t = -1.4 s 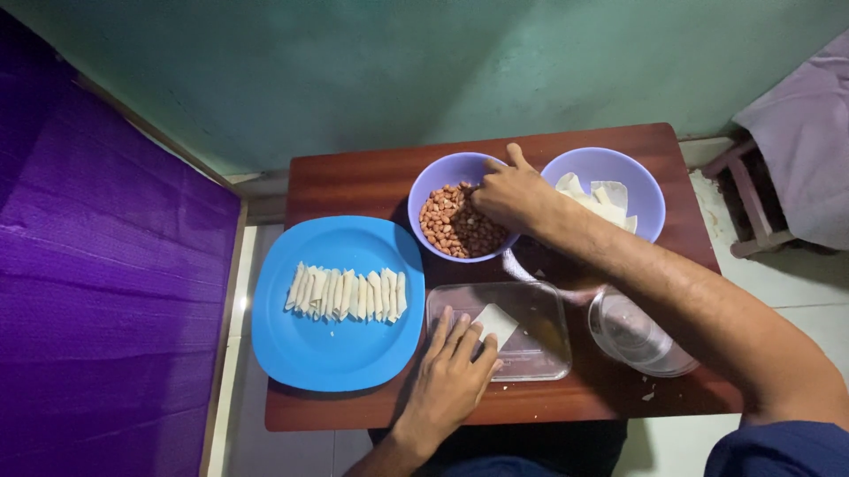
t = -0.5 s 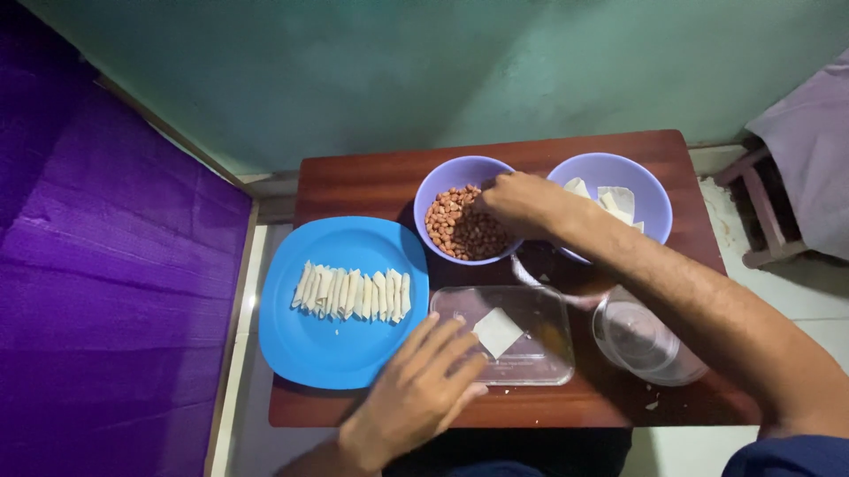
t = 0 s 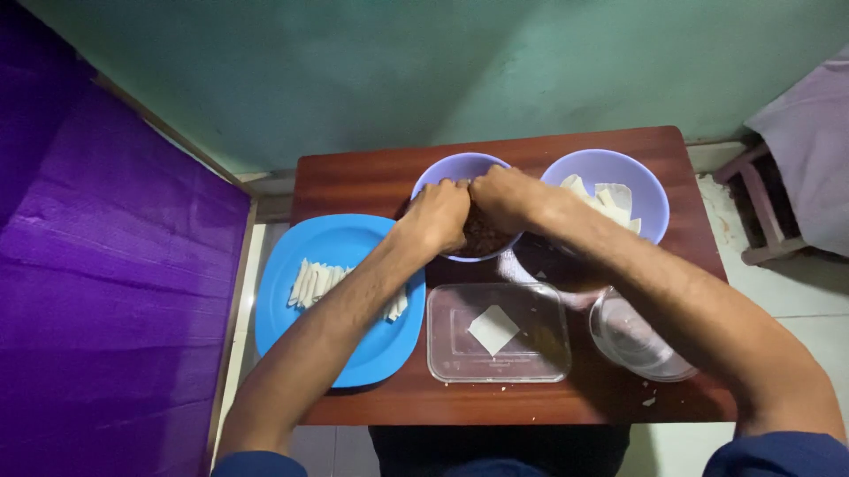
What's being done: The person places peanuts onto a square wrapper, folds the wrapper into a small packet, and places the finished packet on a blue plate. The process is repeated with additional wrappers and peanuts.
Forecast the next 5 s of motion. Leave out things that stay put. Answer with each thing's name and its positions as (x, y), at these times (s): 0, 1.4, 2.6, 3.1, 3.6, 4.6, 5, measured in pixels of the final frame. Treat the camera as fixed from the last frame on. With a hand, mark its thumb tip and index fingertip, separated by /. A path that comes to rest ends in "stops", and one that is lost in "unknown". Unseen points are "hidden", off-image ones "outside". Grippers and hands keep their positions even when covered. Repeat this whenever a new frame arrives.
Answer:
left hand: (456, 233)/(460, 190) (467, 238)/(460, 201) (470, 245)/(458, 188) (458, 208)/(463, 167) (455, 239)/(458, 186) (457, 204)/(460, 164) (465, 228)/(464, 179)
right hand: (486, 209)/(485, 207) (470, 211)/(472, 185) (471, 204)/(473, 184) (488, 175)/(471, 166) (488, 191)/(484, 181) (492, 175)/(473, 163) (489, 193)/(491, 179)

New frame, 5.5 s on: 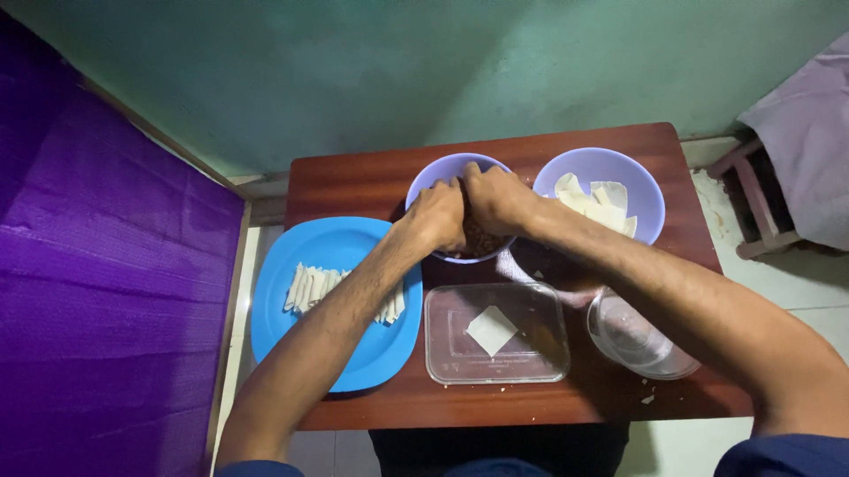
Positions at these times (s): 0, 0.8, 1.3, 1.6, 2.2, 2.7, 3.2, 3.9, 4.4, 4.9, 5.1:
left hand: (457, 237)/(451, 192) (445, 215)/(451, 182) (449, 246)/(452, 193) (454, 230)/(454, 182) (452, 218)/(458, 174) (456, 246)/(454, 195) (452, 223)/(455, 183) (453, 228)/(456, 180) (456, 238)/(454, 183) (454, 208)/(457, 171) (449, 209)/(455, 180)
right hand: (477, 202)/(473, 183) (478, 189)/(465, 163) (469, 204)/(469, 184) (474, 189)/(469, 180) (483, 187)/(471, 167) (480, 205)/(483, 199) (471, 194)/(462, 187) (482, 179)/(474, 170) (457, 194)/(462, 190) (475, 186)/(456, 168) (467, 189)/(455, 189)

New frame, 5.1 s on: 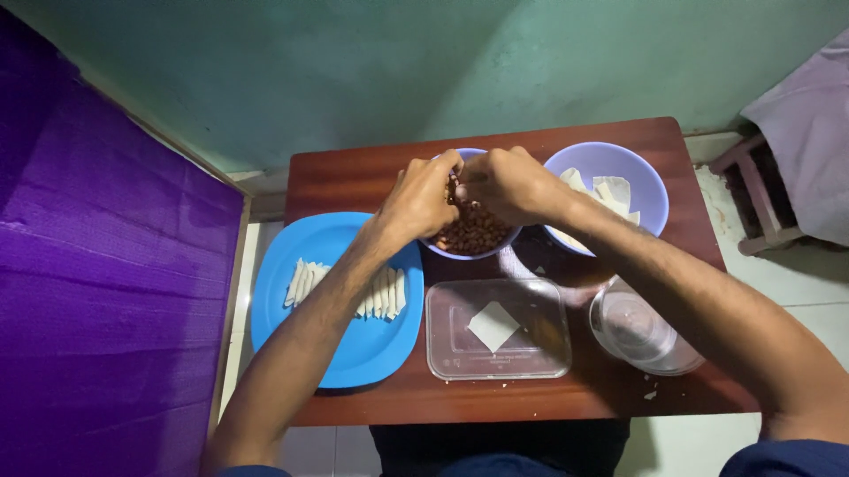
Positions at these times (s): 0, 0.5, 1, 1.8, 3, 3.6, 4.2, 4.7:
square white pastry wrapper: (494, 326) (494, 326) (494, 326) (493, 300) (489, 300) stops
small handful of peanuts: (456, 189) (461, 197) (484, 204) hidden hidden hidden hidden hidden
left hand: (448, 210)/(455, 179) (449, 205)/(458, 198) (500, 310)/(477, 318) (485, 337)/(486, 324) (488, 330)/(485, 325) stops
right hand: (467, 189)/(455, 189) (479, 199)/(473, 198) (492, 206)/(483, 203) (518, 332)/(500, 326) (499, 333)/(495, 332) (501, 331)/(491, 323) (500, 335)/(496, 333) (498, 331)/(499, 330)

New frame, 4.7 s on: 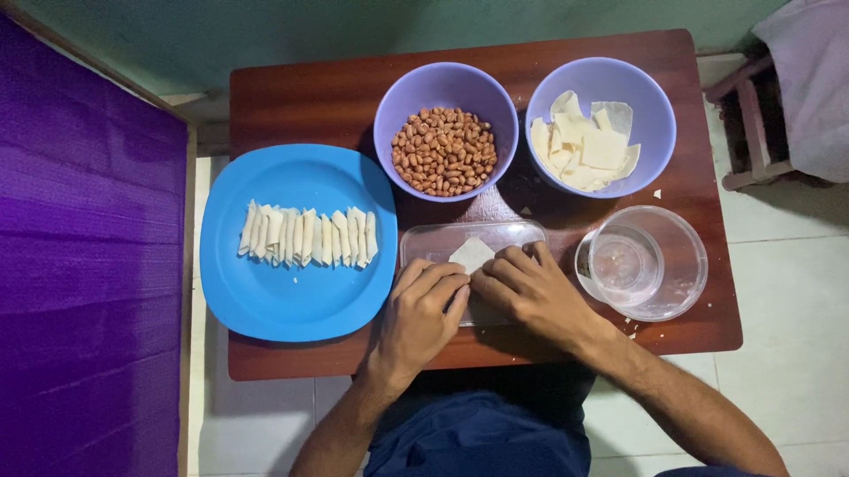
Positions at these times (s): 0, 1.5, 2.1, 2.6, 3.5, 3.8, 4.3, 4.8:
right hand: (482, 286)/(483, 284) (487, 284)/(480, 278) stops

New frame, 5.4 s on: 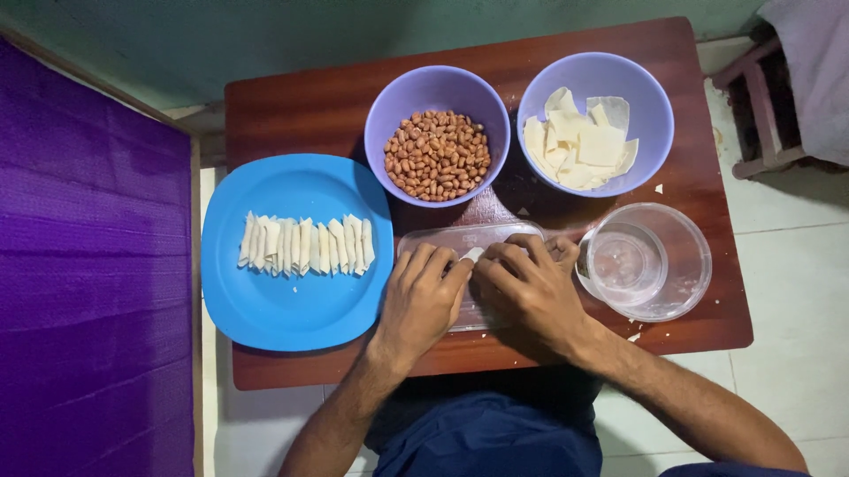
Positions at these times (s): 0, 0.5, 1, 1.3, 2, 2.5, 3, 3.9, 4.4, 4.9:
square white pastry wrapper: (474, 256) (474, 253) (476, 254) (474, 254) (473, 257) (474, 278) (464, 306) (456, 302) (473, 308) (462, 305)
left hand: (464, 271)/(468, 268) (465, 269)/(467, 266) (469, 267)/(470, 262) (468, 269)/(470, 265) (468, 266)/(468, 260) (471, 308)/(475, 290) (473, 317)/(481, 313) (455, 305)/(464, 303) (475, 314)/(481, 303) (467, 317)/(474, 303)
right hand: (482, 278)/(473, 272) (487, 277)/(478, 265) (490, 273)/(482, 265) (485, 276)/(476, 265) (489, 271)/(479, 265) (482, 278)/(488, 274) (478, 322)/(479, 309) (586, 307)/(628, 290) (522, 363)/(542, 370) (505, 336)/(500, 351)

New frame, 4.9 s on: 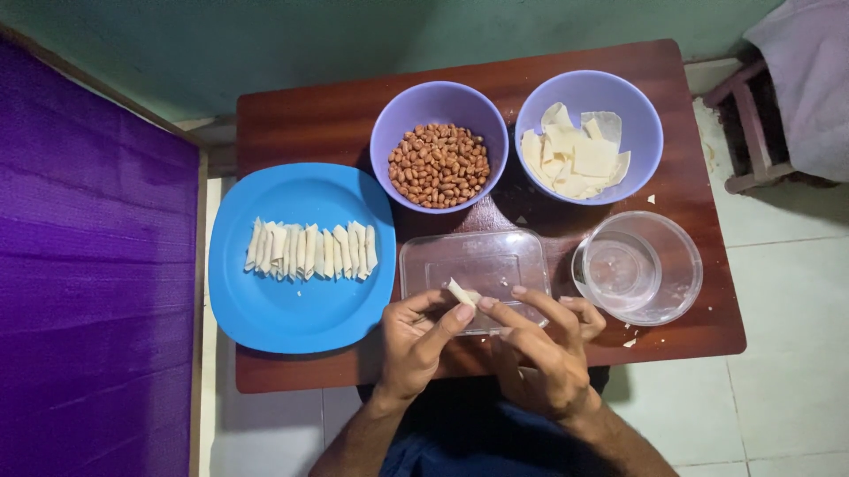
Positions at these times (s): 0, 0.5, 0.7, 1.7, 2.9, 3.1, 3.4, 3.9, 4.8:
square white pastry wrapper: (464, 297) (467, 304) (471, 304) (463, 302) (460, 295) (463, 304) (455, 305) (457, 313) (470, 312)
left hand: (470, 309)/(476, 297) (469, 309)/(477, 303) (471, 309)/(475, 299) (466, 306)/(455, 275) (463, 308)/(448, 292) (465, 312)/(449, 275) (467, 320)/(469, 295) (474, 326)/(465, 311) (473, 316)/(463, 301)
right hand: (506, 326)/(501, 340) (509, 315)/(511, 286) (499, 313)/(479, 284) (490, 316)/(472, 294) (489, 330)/(474, 294) (472, 349)/(474, 296) (479, 329)/(468, 303) (499, 339)/(475, 312) (484, 334)/(488, 293)

